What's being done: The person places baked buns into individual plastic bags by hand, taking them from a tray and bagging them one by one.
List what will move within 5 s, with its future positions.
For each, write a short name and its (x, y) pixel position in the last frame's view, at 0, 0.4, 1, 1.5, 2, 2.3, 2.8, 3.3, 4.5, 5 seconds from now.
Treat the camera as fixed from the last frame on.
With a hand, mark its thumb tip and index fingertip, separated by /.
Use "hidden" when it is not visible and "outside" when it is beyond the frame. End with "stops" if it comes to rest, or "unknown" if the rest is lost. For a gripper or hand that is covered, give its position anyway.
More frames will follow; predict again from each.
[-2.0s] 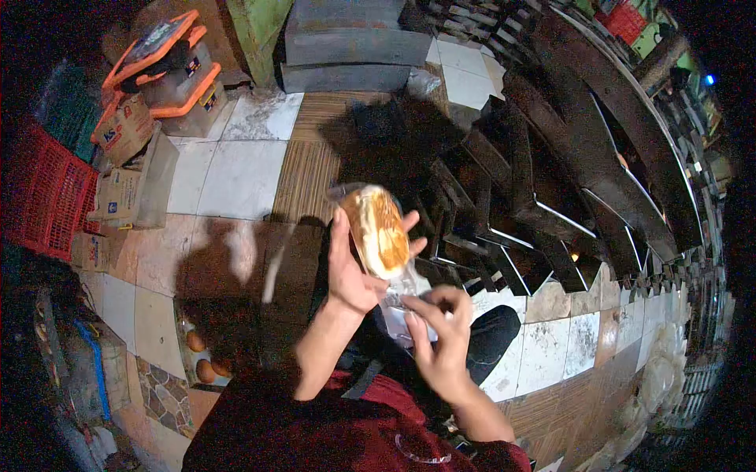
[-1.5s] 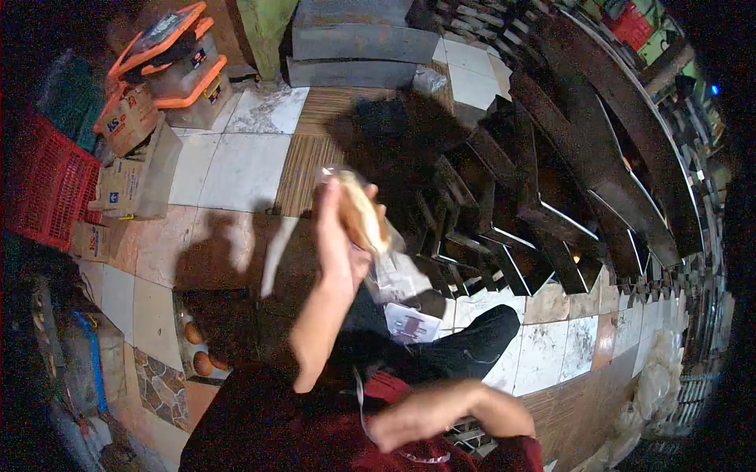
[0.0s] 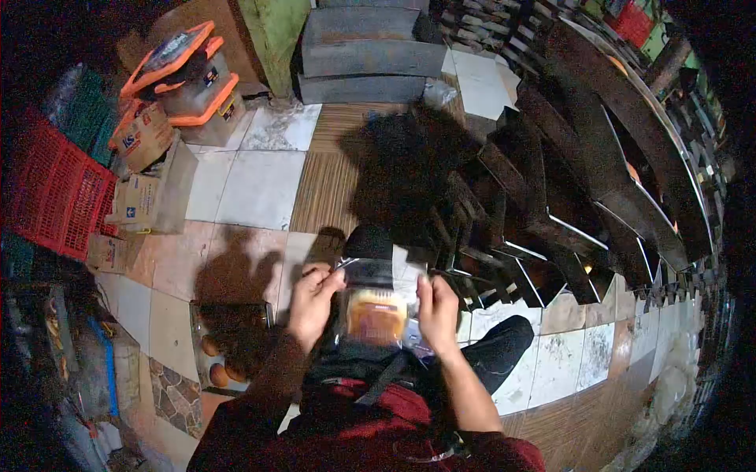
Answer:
bun in a printed plastic bag: (376, 316) (364, 322) (671, 60) (620, 92) stops
metal baking tray of buns: (626, 130) (626, 130) (626, 130) (626, 130) (626, 130) (626, 130) (643, 151) (633, 159) stops
clear printed plastic bag: hidden hidden hidden hidden hidden hidden hidden (460, 339) (450, 285) (426, 227)
left hand: (342, 276)/(343, 283) (339, 322)/(344, 330) (369, 321)/(344, 300) (365, 299)/(350, 270) (436, 301)/(435, 295) (708, 205)/(711, 188) (695, 253)/(693, 202) (442, 342)/(443, 318) (426, 267)/(429, 283) (386, 250)/(411, 264)
right hand: (415, 286)/(418, 300) (354, 359)/(369, 323) unknown

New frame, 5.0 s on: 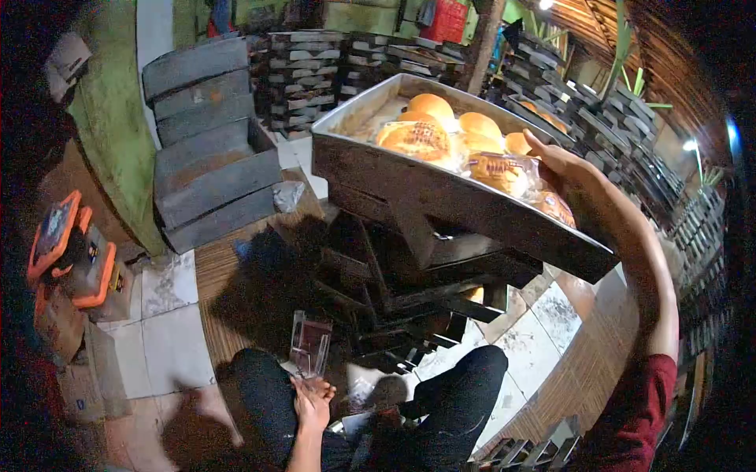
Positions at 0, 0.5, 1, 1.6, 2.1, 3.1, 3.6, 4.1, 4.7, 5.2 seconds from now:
round golden bun: (546, 172) (591, 135) (458, 390) (411, 429) (408, 386) (329, 363) (315, 367) (332, 433) (319, 457) (334, 465)
clear printed plastic bag: (311, 345) (315, 343) (373, 410) (365, 429) (374, 352) (337, 360) (320, 367) (330, 427) (317, 448) (335, 459)
left hand: (289, 380)/(316, 380) (298, 376)/(325, 381) (350, 398)/(362, 404) (340, 405)/(346, 413) (301, 402)/(284, 386) (288, 376)/(321, 354) (270, 379)/(299, 358) outside (275, 455)/(278, 456) (296, 463)/(290, 462)
right hand: (523, 145)/(524, 164) (615, 125)/(596, 117) (485, 374)/(466, 366) (412, 420)/(407, 403) (423, 413)/(423, 397) (380, 456)/(382, 449) (365, 471)/(367, 461) (333, 449)/(328, 419) (293, 433)/(306, 436) (325, 461)/(331, 459)

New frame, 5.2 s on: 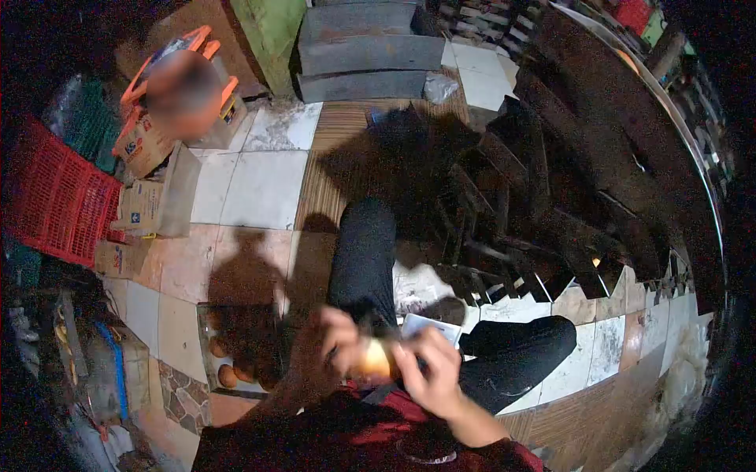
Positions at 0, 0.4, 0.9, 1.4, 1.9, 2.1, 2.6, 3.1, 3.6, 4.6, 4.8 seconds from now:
round golden bun: (372, 358) (368, 331) (430, 286) (695, 186) stops
clear printed plastic bag: (372, 352) (368, 331) (429, 282) (695, 186) stops
clear printed plastic bag: hidden hidden hidden hidden hidden hidden hidden hidden (434, 312) (490, 285) (484, 284)
left hand: (357, 336)/(353, 331) (328, 335)/(322, 335) (319, 311)/(320, 311) (376, 322)/(380, 312) (465, 249)/(459, 246) (455, 293)/(450, 281) (459, 271)/(451, 262) (462, 310)/(440, 319) (459, 301)/(434, 308) (470, 282)/(475, 283) (470, 269)/(455, 275)
right hand: (396, 347)/(403, 347) (402, 333)/(405, 351) (450, 324)/(489, 267) unknown

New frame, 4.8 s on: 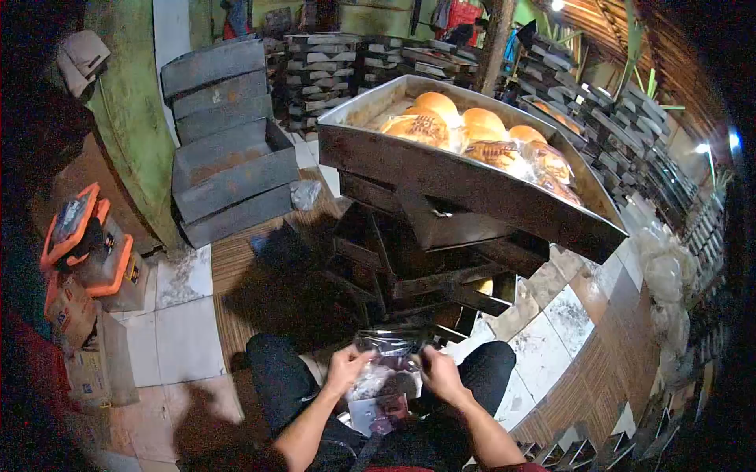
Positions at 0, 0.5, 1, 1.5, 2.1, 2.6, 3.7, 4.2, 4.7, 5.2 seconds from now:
round golden bun: (486, 135) (486, 135) (479, 132) (446, 109) (466, 128) (606, 326) (414, 385) (331, 354) (308, 345) (327, 433)
clear printed plastic bag: (390, 360) (358, 323) (365, 332) (355, 329) (359, 320) (374, 358) (418, 378) (342, 359) (322, 352) (329, 425)
left hand: (372, 354)/(363, 364) (351, 339)/(355, 346) (350, 343)/(363, 350) (339, 350)/(355, 356) (340, 344)/(350, 348) (361, 369)/(366, 369) (418, 427)/(380, 377) (297, 353)/(331, 339) (270, 344)/(295, 329) (292, 430)/(285, 411)
right hand: (422, 359)/(425, 359) (501, 82)/(512, 86) (459, 101)/(465, 120) (569, 50)/(549, 61) (448, 121)/(442, 114) (625, 327)/(616, 313) (378, 452)/(405, 384) (377, 433)/(379, 425) outside (338, 420)/(340, 403)

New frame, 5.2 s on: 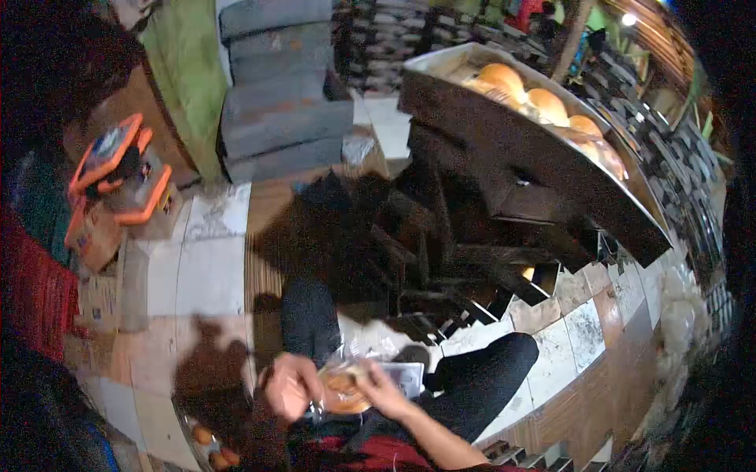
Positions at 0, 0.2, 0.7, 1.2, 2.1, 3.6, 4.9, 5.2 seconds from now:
round golden bun: (343, 391) (335, 395) (331, 391) (320, 349) (548, 118) stops
clear printed plastic bag: (345, 382) (332, 382) (332, 385) (321, 349) (548, 118) stops
clear printed plastic bag: hidden hidden hidden hidden hidden (381, 362) (393, 334) (409, 329)
left hand: (312, 382)/(308, 359) (302, 376)/(292, 371) (320, 377)/(320, 374) (295, 360)/(297, 361) (333, 347)/(327, 335) (382, 341)/(381, 342) (373, 342)/(377, 329) (379, 341)/(385, 336)
right hand: (355, 379)/(360, 361) (356, 363)/(351, 374) (354, 380)/(354, 380) (361, 357)/(363, 356) (380, 372)/(381, 347) (406, 378)/(395, 363) (398, 337)/(410, 329) (445, 310)/(448, 318)

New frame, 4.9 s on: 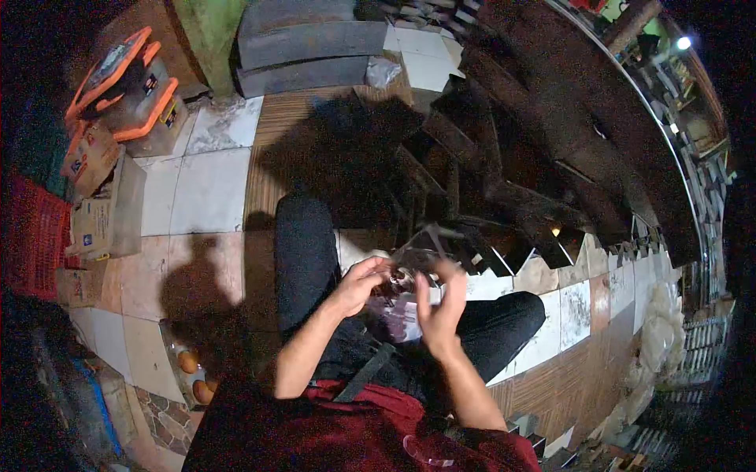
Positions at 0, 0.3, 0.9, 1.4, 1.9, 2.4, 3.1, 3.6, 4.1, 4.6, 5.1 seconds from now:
round golden bun: hidden hidden hidden (563, 25) hidden (512, 286) (465, 321) (494, 293) (411, 285) (387, 243) (369, 236)
clear printed plastic bag: (413, 269) (429, 266) (408, 228) (418, 250) (422, 237) (427, 287) (402, 301) (496, 252) (411, 283) (392, 262) (370, 250)
left hand: (388, 275)/(393, 261) (394, 274)/(400, 270) (379, 253)/(382, 259) (397, 267)/(393, 272) (390, 259)/(394, 258) (403, 292)/(404, 291) (384, 283)/(367, 258) (390, 243)/(336, 199) (398, 262)/(415, 262) (347, 224)/(395, 213) (316, 222)/(371, 198)
right hand: (423, 274)/(437, 266) (472, 252)/(472, 261) unknown

